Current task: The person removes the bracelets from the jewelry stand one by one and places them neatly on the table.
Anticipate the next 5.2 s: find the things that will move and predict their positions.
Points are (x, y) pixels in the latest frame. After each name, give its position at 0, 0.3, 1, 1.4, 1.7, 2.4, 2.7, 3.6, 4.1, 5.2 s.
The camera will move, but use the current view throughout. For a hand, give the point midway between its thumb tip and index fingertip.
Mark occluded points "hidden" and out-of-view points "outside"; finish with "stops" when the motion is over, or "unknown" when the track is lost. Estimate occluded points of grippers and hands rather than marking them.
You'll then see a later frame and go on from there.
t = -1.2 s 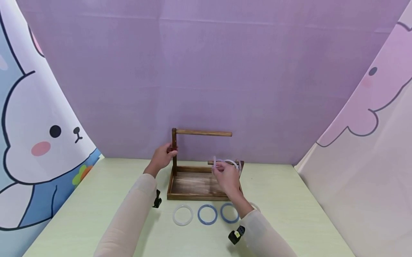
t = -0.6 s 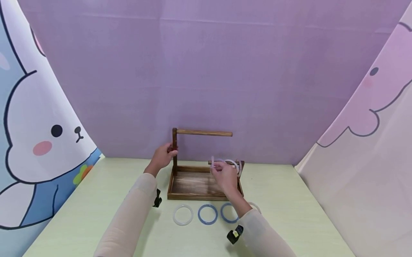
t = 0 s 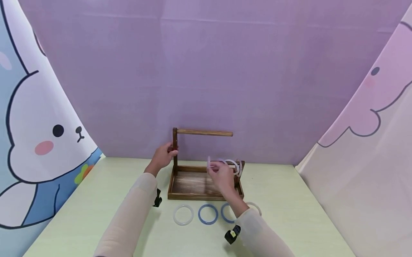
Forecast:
pale pink translucent bangle: (209, 165) (208, 166) (203, 171) (199, 178) (197, 185) (191, 198) (187, 206) (181, 231) (179, 239) (180, 243)
right hand: (206, 167) (205, 167) (200, 174) (195, 184) (193, 190) (187, 207) (184, 217) (182, 242) (181, 251) (182, 256)

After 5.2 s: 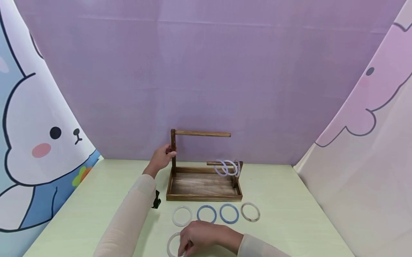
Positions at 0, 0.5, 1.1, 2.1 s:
right hand: outside outside (184, 236) (205, 192)

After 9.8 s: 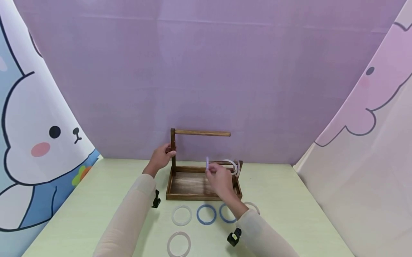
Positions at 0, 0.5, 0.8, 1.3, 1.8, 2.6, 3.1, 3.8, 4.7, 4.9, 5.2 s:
lavender bangle: (207, 166) (205, 166) (203, 168) (206, 175) (207, 184) (206, 204) (207, 218) (208, 233) (208, 240) stops
right hand: (205, 170) (202, 171) (200, 173) (202, 179) (202, 190) (204, 213) (205, 229) (209, 244) (210, 253) stops

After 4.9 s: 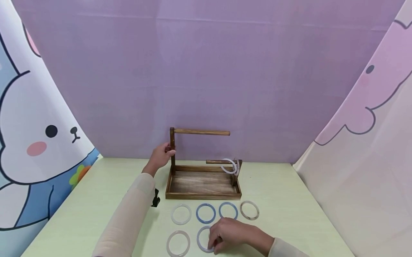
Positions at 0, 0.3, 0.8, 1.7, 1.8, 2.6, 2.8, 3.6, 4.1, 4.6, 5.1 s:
right hand: (210, 252) (210, 252) (209, 250) (212, 223) (213, 219) (223, 192) (225, 183) (231, 167) (230, 166) (228, 168) (223, 170)

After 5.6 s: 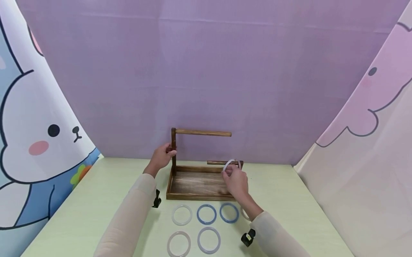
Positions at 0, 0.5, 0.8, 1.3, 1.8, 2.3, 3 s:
white bangle: (229, 167) (228, 167) (228, 167) (228, 166) (228, 164) (225, 164) (217, 164)

